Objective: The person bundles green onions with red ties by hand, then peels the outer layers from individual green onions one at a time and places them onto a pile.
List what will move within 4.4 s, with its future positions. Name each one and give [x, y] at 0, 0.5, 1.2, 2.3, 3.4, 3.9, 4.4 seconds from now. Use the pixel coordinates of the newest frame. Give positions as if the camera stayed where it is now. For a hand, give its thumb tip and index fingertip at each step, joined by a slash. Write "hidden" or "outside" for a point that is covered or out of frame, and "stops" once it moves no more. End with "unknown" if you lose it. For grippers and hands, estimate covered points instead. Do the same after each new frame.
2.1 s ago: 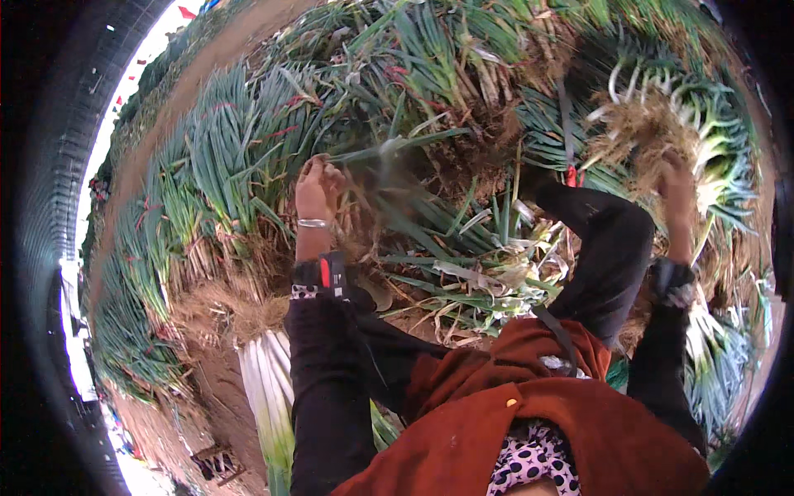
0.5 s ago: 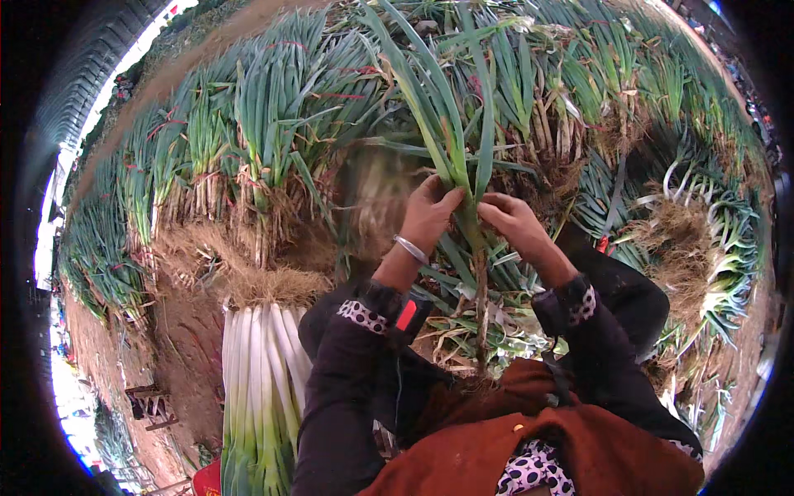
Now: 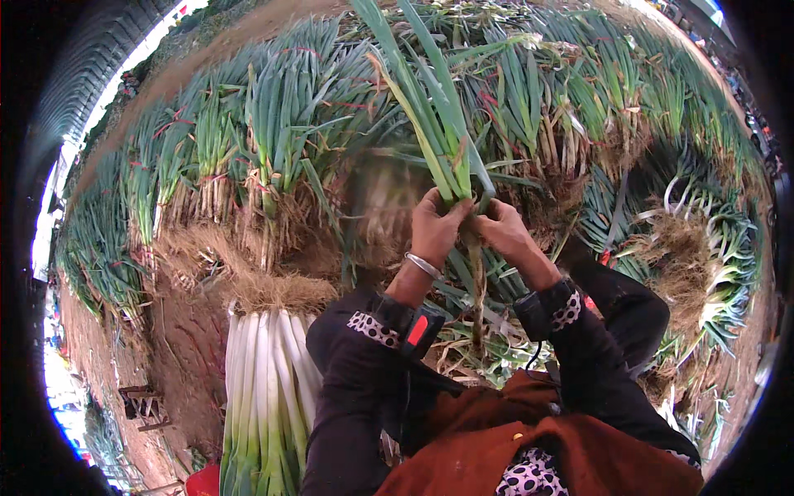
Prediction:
long green onion: [464, 205] [456, 197] [459, 203] [328, 179] [614, 329] [754, 365] hidden
left hand: [465, 202]/[462, 189] [431, 171]/[432, 153] [448, 182]/[452, 170] [303, 149]/[311, 152] [447, 175]/[448, 176] [429, 219]/[430, 221] [436, 194]/[436, 197]
right hand: [472, 215]/[467, 212] [515, 228]/[495, 231] [482, 219]/[471, 235] [538, 337]/[548, 337] [621, 337]/[595, 328] [738, 397]/[740, 369] unknown

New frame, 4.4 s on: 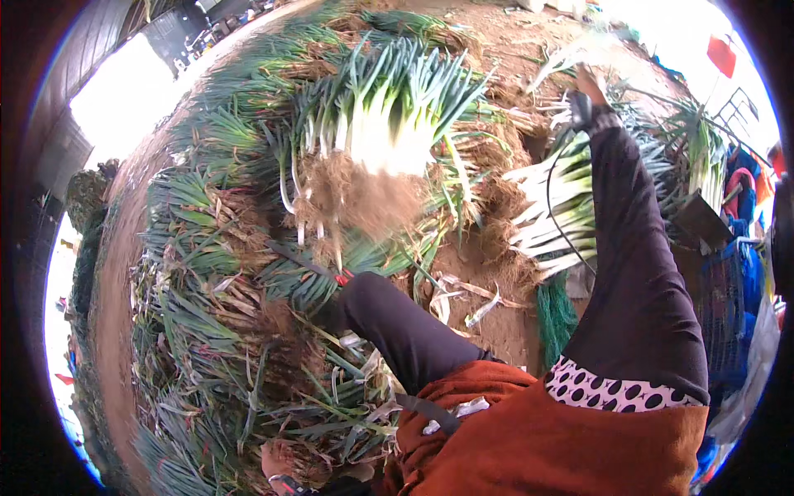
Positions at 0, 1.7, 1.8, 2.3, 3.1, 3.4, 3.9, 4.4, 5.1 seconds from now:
thick green onion: hidden hidden hidden hidden [288, 424] [295, 419] [298, 411] stops
red tie: [205, 387] [205, 387] [205, 387] [205, 387] [205, 387] [209, 369] [241, 442] [217, 455] [231, 418]
handful of loose onion leaves: hidden [291, 457] [352, 470] [265, 474] hidden hidden hidden hidden hidden
left hand: [262, 448]/[267, 443] [247, 493]/[248, 486] [246, 490]/[246, 482] [248, 484]/[249, 476] [321, 433]/[324, 428] [331, 430]/[335, 426] [270, 442]/[276, 425] [242, 461]/[242, 452] [261, 443]/[263, 436]
right hand: [578, 57]/[563, 73] [373, 421]/[361, 415] [418, 434]/[413, 434] [286, 380]/[282, 369] [266, 385]/[267, 380] [251, 354]/[245, 344] [342, 446]/[345, 448] [282, 348]/[281, 345] [243, 278]/[248, 275]

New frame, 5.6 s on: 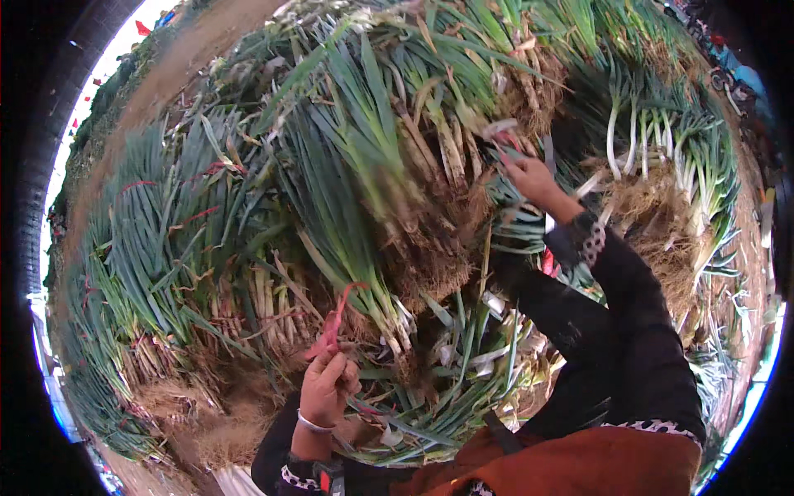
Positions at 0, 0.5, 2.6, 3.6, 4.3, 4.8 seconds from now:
thick green onion: [376, 312] [376, 312] [366, 302] [368, 320] [347, 318] [362, 338]
thick green onion: [390, 304] [390, 304] [368, 294] [371, 323] [354, 376] [432, 315]
red tie: [331, 329] [376, 333] [197, 441] hidden hidden hidden
red tie: [506, 144] [516, 137] [182, 378] hidden hidden hidden
left hand: [342, 357]/[350, 349] [375, 362]/[382, 358] [255, 396]/[255, 379] [398, 360]/[408, 351] [366, 340]/[377, 337] [394, 363]/[385, 359]
right hand: [506, 165]/[508, 171] [482, 136]/[480, 135] [395, 337]/[388, 338] [406, 366]/[405, 359] [375, 378]/[376, 370] [480, 301]/[473, 308]

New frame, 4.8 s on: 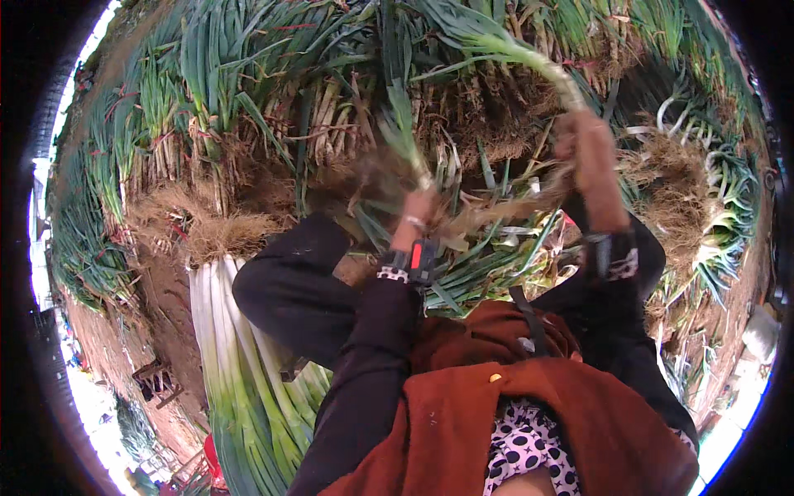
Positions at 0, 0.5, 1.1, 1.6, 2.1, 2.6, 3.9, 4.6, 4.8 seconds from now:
thick green onion: [417, 167] [448, 157] [456, 146] [452, 168] [442, 155] [395, 169] [430, 157] [391, 133] [423, 133]
thick green onion: [555, 77] [494, 101] stops
onion outer leaves and skin: hidden hidden hidden hidden [455, 112] [471, 167] [483, 211] [554, 291] hidden
left hand: [441, 196]/[432, 192] [474, 226]/[462, 211] [466, 231]/[468, 226] [418, 194]/[422, 190] [432, 127]/[437, 126] [394, 145]/[399, 147] [411, 122]/[415, 115] [369, 86]/[378, 93] [415, 86]/[422, 95]
right hand: [572, 108]/[562, 118] [456, 134]/[456, 147] [461, 136]/[462, 142] [450, 157]/[444, 159] [437, 147]/[434, 139] [466, 224]/[458, 200] [472, 161]/[462, 168] [562, 310]/[561, 293] [535, 283]/[530, 254]

